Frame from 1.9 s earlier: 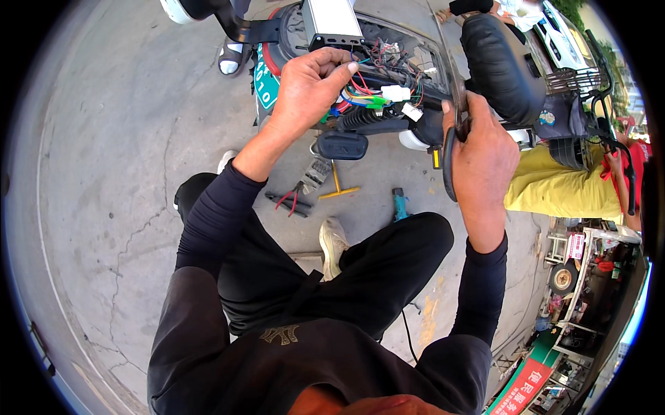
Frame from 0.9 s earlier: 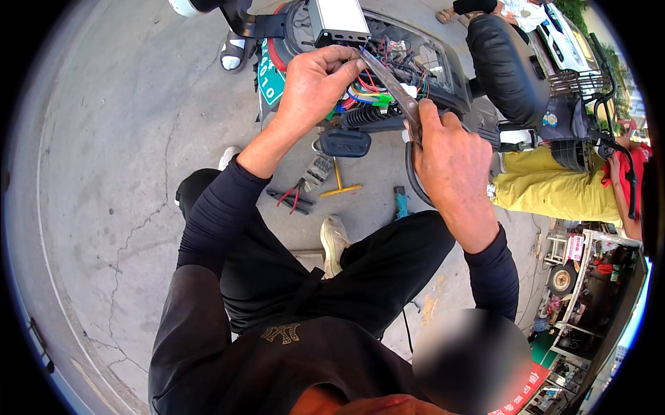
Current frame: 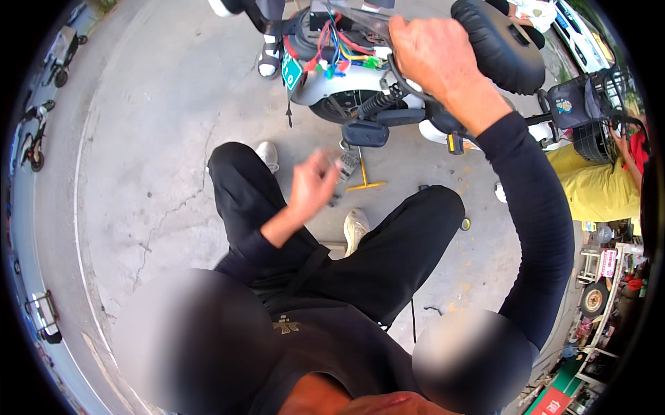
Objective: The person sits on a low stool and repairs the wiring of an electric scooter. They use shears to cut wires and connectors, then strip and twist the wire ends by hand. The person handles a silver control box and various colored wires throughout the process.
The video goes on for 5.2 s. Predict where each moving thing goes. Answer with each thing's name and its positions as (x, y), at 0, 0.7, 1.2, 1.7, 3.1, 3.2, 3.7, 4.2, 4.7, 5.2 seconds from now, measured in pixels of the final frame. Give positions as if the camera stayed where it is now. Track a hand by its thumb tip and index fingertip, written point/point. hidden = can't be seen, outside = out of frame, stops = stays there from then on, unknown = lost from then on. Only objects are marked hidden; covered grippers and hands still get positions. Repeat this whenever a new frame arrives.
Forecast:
large black-handled shears: (387, 36) (410, 41) (399, 91) (396, 105) (380, 81) (382, 82) (479, 160) (441, 246) (421, 267) hidden
silver control box with colored wires: (322, 12) (328, 34) (332, 30) (325, 24) (326, 23) (328, 24) (328, 21) (336, 22) (352, 30) (351, 31)
left hand: (334, 160)/(332, 152) (330, 55)/(324, 18) (328, 55)/(342, 32) (367, 52)/(365, 40) (360, 50)/(356, 46) (362, 50)/(358, 46) (350, 44)/(348, 29) (330, 42)/(339, 39) (316, 38)/(326, 12) (318, 92)/(315, 88)
right hand: (405, 37)/(406, 28) (425, 59)/(431, 50) (402, 105)/(412, 99) (388, 107)/(400, 114) (387, 98)/(396, 90) (390, 97)/(400, 89) (468, 168)/(465, 168) (437, 237)/(435, 244) (422, 261)/(418, 262) (399, 270)/(398, 274)

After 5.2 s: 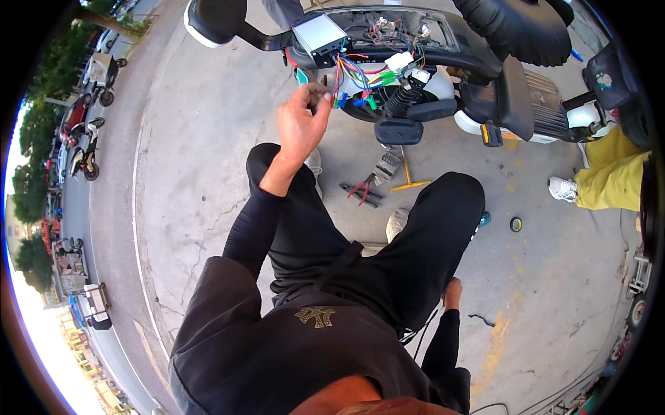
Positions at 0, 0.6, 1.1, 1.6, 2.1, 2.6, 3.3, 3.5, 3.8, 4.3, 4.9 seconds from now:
silver control box with colored wires: (320, 36) (320, 36) (320, 36) (319, 46) (370, 159) (345, 162) (309, 125) (312, 133) (325, 136) (348, 148) (372, 121)
dark gray cable with plug: hidden hidden hidden hidden (403, 68) (403, 68) (384, 84) (379, 81) (385, 72) (446, 83) (429, 98)
left hand: (322, 99)/(319, 96) (342, 80)/(354, 64) (311, 72)/(312, 55) (316, 59)/(343, 26) (383, 171)/(358, 139) (328, 146)/(339, 125) (265, 91)/(324, 92) (272, 97)/(328, 99) (274, 98)/(330, 98) (339, 145)/(359, 130) (379, 140)/(377, 116)
right hand: (446, 275)/(445, 279) (451, 266)/(455, 265) (395, 115)/(391, 106) (364, 86)/(359, 85) (394, 123)/(382, 125) (361, 143)/(367, 103) (380, 96)/(396, 90) (370, 85)/(381, 84) (388, 88)/(392, 90) (465, 102)/(471, 99) (430, 87)/(421, 95)

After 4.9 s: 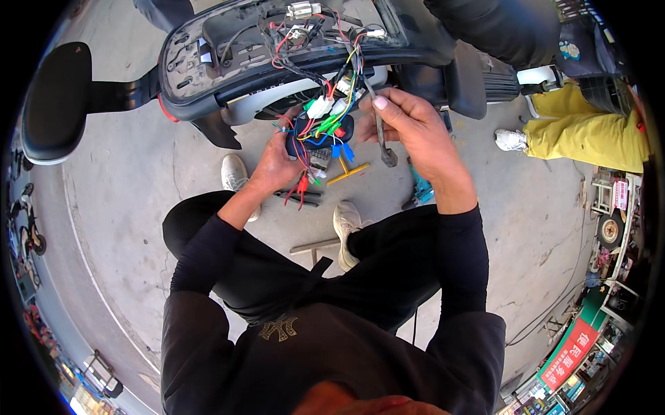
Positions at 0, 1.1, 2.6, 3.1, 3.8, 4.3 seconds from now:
silver control box with colored wires: (298, 143) (310, 183) (315, 224) (316, 217) (295, 185) (296, 184)
dark gray cable with plug: (379, 124) (383, 86) (365, 94) stops
left hand: (310, 155)/(302, 123) (324, 203)/(320, 158) (297, 200)/(334, 180) (300, 201)/(329, 171) (318, 202)/(304, 154) (320, 201)/(298, 154)
right hand: (377, 100)/(362, 108) (386, 103)/(389, 98) (339, 160)/(341, 154) (366, 122)/(366, 110) (359, 136)/(346, 129) (396, 122)/(389, 112)

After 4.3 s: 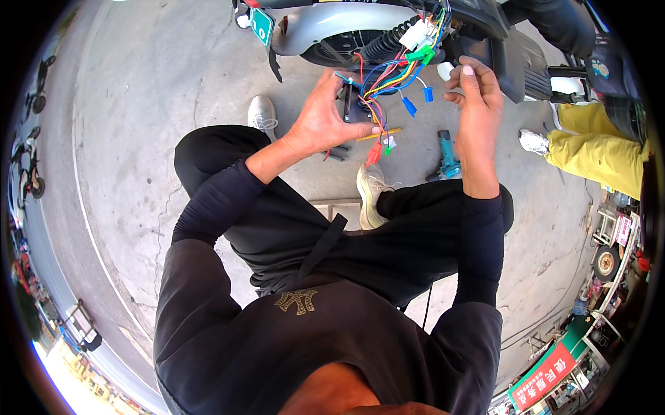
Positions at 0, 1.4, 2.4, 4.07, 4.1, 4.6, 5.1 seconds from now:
silver control box with colored wires: (354, 106) (353, 108) (370, 123) (374, 127) (373, 125) (386, 128) (394, 136)
left hand: (373, 131)/(360, 79) (373, 123)/(347, 85) (392, 137)/(372, 94) (379, 127)/(380, 105) (378, 127)/(380, 105) (377, 131)/(392, 105) (393, 149)/(406, 107)
right hand: (464, 68)/(457, 60) (393, 105)/(398, 92) (417, 146)/(420, 139) (411, 110)/(401, 108) (410, 110)/(399, 108) (413, 107)/(408, 107) (434, 119)/(430, 112)

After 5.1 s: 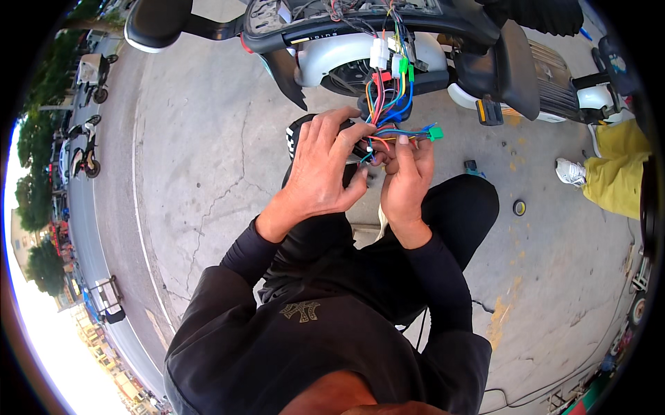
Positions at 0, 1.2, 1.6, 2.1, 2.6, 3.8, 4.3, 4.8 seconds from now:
silver control box with colored wires: (359, 151) (329, 147) (322, 137) (309, 137) (311, 140) (313, 137) stops
left hand: (361, 164)/(362, 123) (330, 138)/(337, 109) (322, 107)/(323, 103) (298, 103)/(309, 102) (285, 92)/(300, 92) (291, 106)/(301, 84) (314, 116)/(310, 88) (299, 95)/(304, 92)
right hand: (402, 134)/(401, 128) (363, 133)/(365, 123) (331, 157)/(334, 146) (312, 165)/(302, 144) (388, 146)/(387, 136) (323, 162)/(326, 157) (312, 158)/(316, 159) (319, 160)/(328, 154)

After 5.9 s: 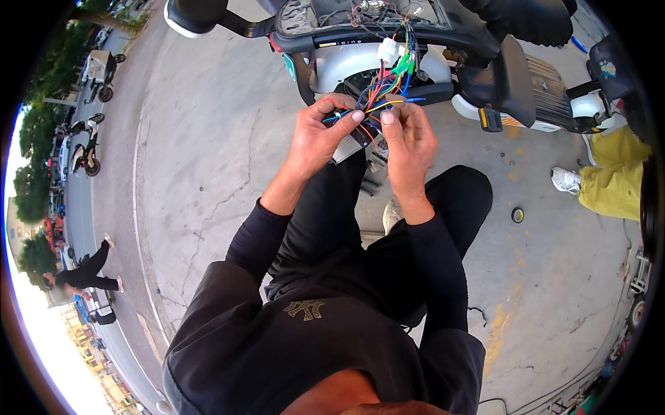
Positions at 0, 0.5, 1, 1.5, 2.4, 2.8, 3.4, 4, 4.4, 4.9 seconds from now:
large black-handled shears: hidden hidden hidden hidden hidden hidden (422, 267) (482, 270) (497, 153) (425, 87)
silver control box with colored wires: (350, 140) (359, 140) (383, 146) (408, 130) (405, 148) (398, 119) (368, 123) (378, 138) (346, 143) (335, 148)
left hand: (361, 114)/(358, 111) (369, 126)/(367, 115) (385, 117)/(385, 113) (426, 109)/(430, 96) (416, 111)/(417, 110) (405, 105)/(404, 105) (372, 89)/(368, 92) (384, 106)/(382, 107) (376, 102)/(380, 104) (366, 103)/(377, 103)
right hand: (387, 112)/(389, 114) (430, 94)/(411, 94) (465, 109)/(448, 100) (455, 95)/(444, 93) (439, 98)/(434, 98) (475, 173)/(488, 163) (414, 273)/(421, 274) (471, 275)/(477, 262) (446, 158)/(473, 134) (387, 88)/(406, 70)

